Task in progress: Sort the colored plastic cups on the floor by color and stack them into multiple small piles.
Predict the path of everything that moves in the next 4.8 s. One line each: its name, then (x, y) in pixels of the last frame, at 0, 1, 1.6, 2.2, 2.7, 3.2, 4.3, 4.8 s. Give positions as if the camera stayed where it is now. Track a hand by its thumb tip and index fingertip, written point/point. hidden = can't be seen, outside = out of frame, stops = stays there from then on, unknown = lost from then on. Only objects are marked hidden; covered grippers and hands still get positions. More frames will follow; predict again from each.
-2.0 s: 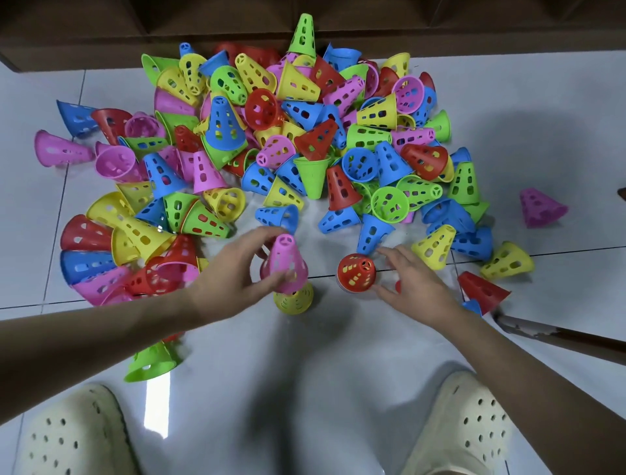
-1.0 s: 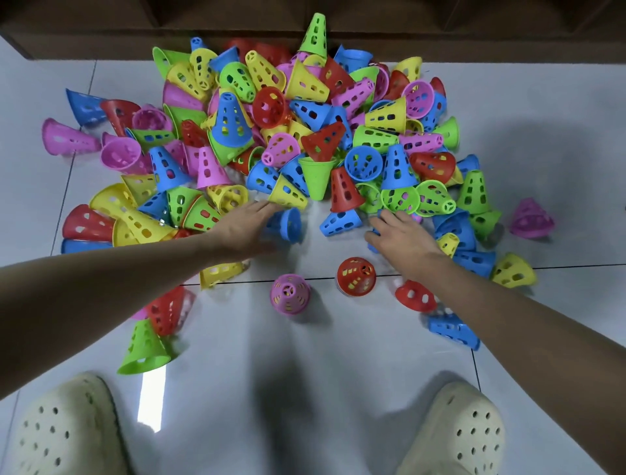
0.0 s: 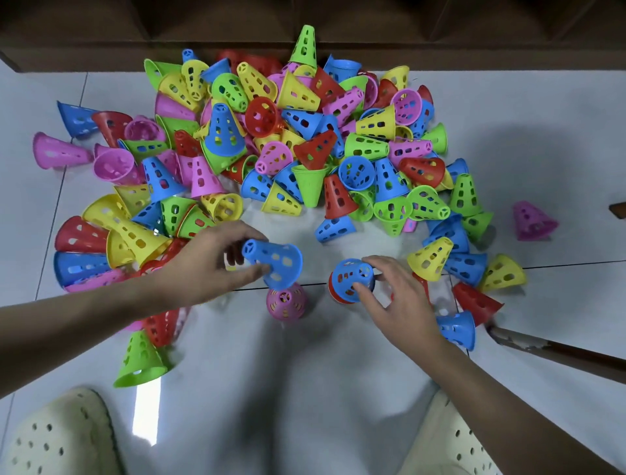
blue perforated cup: (274, 262) (291, 296) (290, 293) (287, 293) (287, 293) hidden hidden hidden
yellow perforated cup: (430, 259) (427, 260) (406, 242) (344, 284) (344, 283) (339, 284) (339, 284) hidden
yellow perforated cup: (208, 276) (208, 276) (208, 276) (214, 283) (243, 263) (287, 296) (287, 290) (287, 290)
red perforated cup: (421, 285) (421, 285) (421, 285) (421, 285) (421, 285) (421, 285) (349, 275) (343, 279)
yellow perforated cup: (280, 201) (280, 201) (280, 201) (280, 201) (280, 201) (280, 201) (280, 201) (279, 221)
left hand: (268, 267)/(269, 246) (285, 301)/(295, 274) (282, 300)/(293, 270) (225, 295)/(230, 261) (263, 272)/(260, 243) (293, 310)/(300, 277) (246, 234)/(269, 204) (279, 227)/(275, 199)
right hand: (360, 283)/(364, 263) (436, 248)/(461, 243) (394, 245)/(412, 245) (343, 295)/(355, 268) (346, 296)/(351, 271) (359, 298)/(376, 264) (342, 284)/(353, 256) (341, 291)/(346, 263)

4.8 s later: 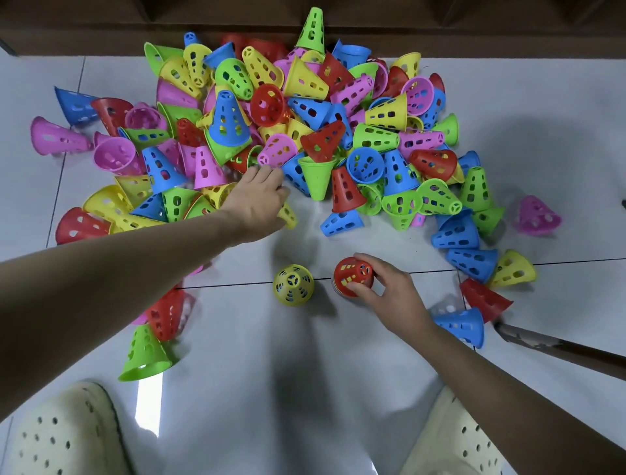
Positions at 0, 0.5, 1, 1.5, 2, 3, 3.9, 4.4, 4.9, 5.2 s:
yellow perforated cup: (286, 214) (257, 244) (280, 237) (289, 288) (291, 268) (291, 268) (291, 268) (291, 268) hidden hidden
red perforated cup: (345, 191) (345, 191) (345, 191) (345, 191) (335, 186) (357, 274) (349, 261) (348, 263) (337, 270) (337, 270)
blue perforated cup: (261, 178) (261, 178) (261, 178) (261, 178) (261, 178) hidden (254, 230) (275, 231) (289, 268) (288, 268)
blue perforated cup: (341, 222) (341, 222) (341, 222) (341, 222) (341, 222) (341, 222) (341, 222) (341, 222) (341, 222) (340, 235)
left hand: (286, 220)/(281, 191) (248, 232)/(256, 229) (293, 251)/(279, 234) (289, 300)/(299, 268) (261, 268)/(288, 239) (257, 209)/(284, 185) (238, 228)/(262, 212) (280, 245)/(268, 224) (290, 277)/(291, 245) (287, 276)/(291, 245)
right hand: (349, 287)/(354, 259) (350, 286)/(354, 259) (349, 285)/(353, 260) (371, 238)/(372, 229) (324, 197)/(348, 190) (352, 293)/(363, 259) (344, 277)/(356, 248) (345, 279)/(354, 246) (361, 228)/(342, 205) (342, 245)/(339, 212)

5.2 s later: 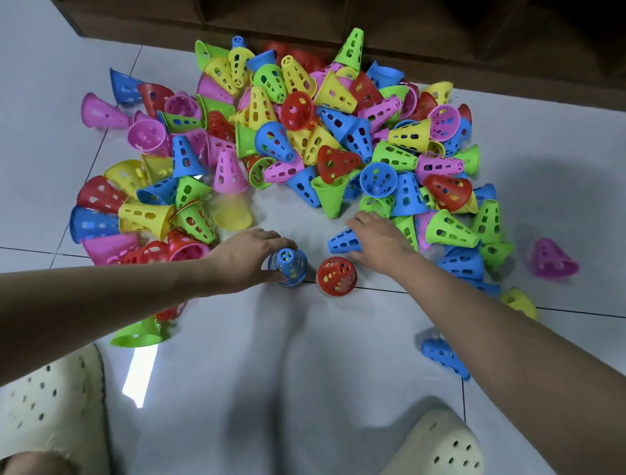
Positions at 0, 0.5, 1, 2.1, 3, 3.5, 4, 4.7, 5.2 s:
blue perforated cup: (344, 242) (374, 231) (338, 276) (337, 274) (334, 260) stops
yellow perforated cup: (232, 211) (232, 211) (232, 211) (254, 232) (286, 256) (287, 246) (287, 246) (287, 246) hidden
pink perforated cup: (229, 172) (229, 172) (229, 172) (229, 172) (229, 172) (229, 172) (257, 183) (264, 167) (275, 243)
green perforated cup: (331, 195) (331, 195) (331, 195) (331, 195) (331, 195) (331, 195) (325, 190) (346, 202) (340, 247)
left hand: (287, 273)/(296, 245) (287, 274)/(293, 243) (286, 272)/(291, 241) (267, 238)/(239, 223) (285, 268)/(287, 240) (253, 240)/(270, 203) (253, 202)/(247, 190) (278, 184)/(268, 172) (281, 249)/(292, 223)
right hand: (346, 253)/(349, 222) (365, 231)/(377, 223) (332, 285)/(340, 258) (338, 287)/(340, 259) (332, 269)/(339, 243) (370, 263)/(358, 232) (318, 212)/(335, 201) (346, 209)/(358, 204) (341, 249)/(359, 231)

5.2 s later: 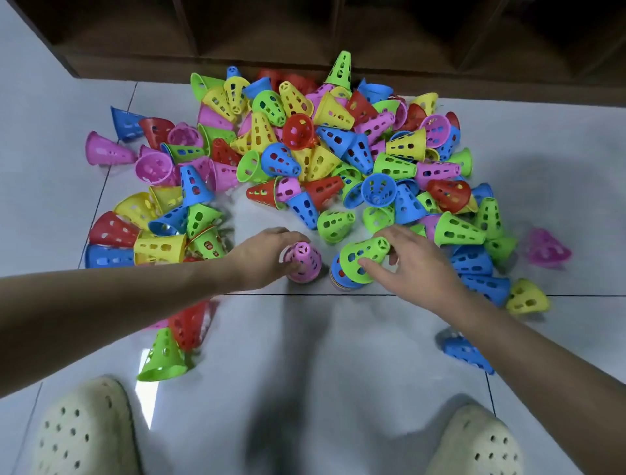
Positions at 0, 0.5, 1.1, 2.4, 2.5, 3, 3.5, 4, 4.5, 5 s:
green perforated cup: (363, 259) (348, 268) (351, 266) (351, 266) (351, 266) hidden hidden hidden hidden hidden
green perforated cup: (335, 226) (335, 226) (335, 226) (382, 246) (377, 253) (353, 268) stops
blue perforated cup: (304, 209) (304, 209) (294, 228) (309, 230) (309, 234) (312, 260) stops
red perforated cup: (324, 189) (324, 189) (324, 189) (324, 189) (324, 189) (324, 189) (324, 189) (299, 226) (295, 218) (309, 235)
green perforated cup: (378, 217) (378, 217) (378, 217) (378, 217) (378, 217) (378, 217) (378, 217) (378, 217) (381, 228) (387, 263)
left hand: (300, 266)/(307, 240) (285, 206)/(332, 188) (291, 212)/(311, 206) (302, 224)/(300, 211) (303, 229)/(301, 215) (312, 258)/(313, 240) (299, 238)/(305, 234) (286, 231)/(294, 218) (307, 229)/(298, 204) (309, 240)/(303, 217)
right hand: (361, 260)/(375, 240) (348, 271)/(361, 249) (334, 231)/(336, 200) (385, 245)/(389, 228) (381, 254)/(385, 233) (358, 273)/(359, 249) (371, 271)/(371, 245) (385, 228)/(386, 214) (402, 223)/(405, 227) (406, 270)/(400, 256)

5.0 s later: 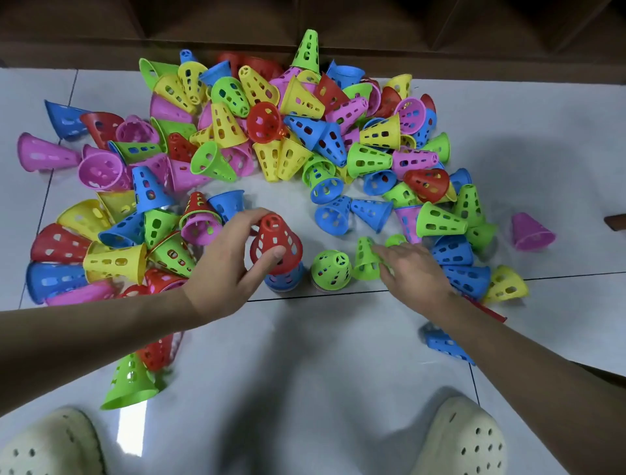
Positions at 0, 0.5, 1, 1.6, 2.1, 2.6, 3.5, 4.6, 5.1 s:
red perforated cup: (276, 244) (284, 270) (282, 270) (286, 272) (286, 272) (286, 272) (286, 272) hidden hidden
green perforated cup: (367, 260) (362, 258) (380, 262) (333, 271) (331, 270) (331, 270) (331, 270) hidden hidden
blue perforated cup: (227, 206) (227, 206) (227, 206) (227, 206) (234, 211) (244, 218) (267, 251) (283, 271) (283, 271)
green perforated cup: (396, 241) (396, 241) (396, 241) (396, 241) (396, 241) (402, 266) (387, 255) (331, 267) (331, 269)
red perforated cup: (197, 205) (197, 205) (197, 205) (197, 205) (197, 205) (197, 205) (197, 205) (197, 205) (223, 226)
pink perforated cup: (201, 229) (201, 229) (201, 229) (201, 229) (201, 229) (201, 229) (201, 229) hidden (210, 256)
left hand: (278, 247)/(271, 220) (283, 278)/(283, 251) (279, 277)/(286, 248) (253, 266)/(272, 236) (214, 224)/(240, 199) (235, 235)/(248, 206) (274, 255)/(272, 233) (245, 238)/(235, 226) (230, 233)/(208, 218)
right hand: (386, 266)/(379, 251) (354, 260)/(375, 243) (365, 267)/(384, 266) (330, 283)/(340, 257) (342, 291)/(353, 252) (397, 285)/(403, 239) (363, 269)/(399, 218) (328, 281)/(335, 250) (360, 210)/(364, 232)

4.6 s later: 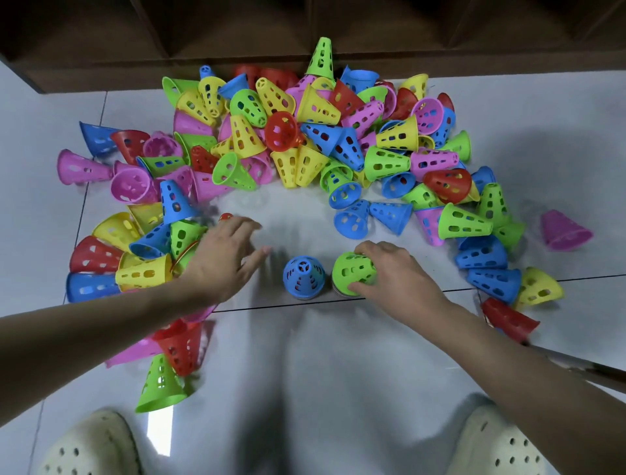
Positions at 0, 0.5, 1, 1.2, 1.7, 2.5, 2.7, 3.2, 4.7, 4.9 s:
red perforated cup: (226, 217) (246, 234) (280, 222) (286, 218) (301, 271) (304, 276) (304, 276) (304, 276) hidden hidden
blue perforated cup: (352, 220) (352, 220) (340, 220) (343, 228) (378, 239) (353, 276) (353, 276) (353, 276) hidden hidden
green perforated cup: hidden hidden (264, 268) (268, 258) (281, 229) (282, 231) (285, 232) (295, 214) (305, 275) (305, 275)
blue perforated cup: (391, 215) (391, 215) (391, 215) (391, 215) (391, 215) (391, 215) (391, 215) (373, 201) (355, 275) (353, 276)
pink perforated cup: hidden (233, 263) (256, 243) (270, 231) (266, 256) (266, 256) (266, 256) (266, 256) (266, 256) (253, 252)
left hand: (267, 246)/(257, 233) (252, 240)/(231, 226) (290, 235)/(283, 210) (293, 227)/(283, 200) (311, 279)/(307, 253) (283, 248)/(269, 220) (288, 244)/(271, 224) (307, 235)/(293, 209) (266, 267)/(262, 234) (255, 264)/(246, 236)
right hand: (350, 286)/(356, 255) (380, 214)/(385, 235) (335, 201)/(351, 215) (335, 213)/(347, 217) (371, 247)/(381, 231) (377, 289)/(366, 252) (386, 237)/(389, 208) (369, 208)/(389, 193) (354, 287)/(357, 259) (357, 290)/(360, 261)

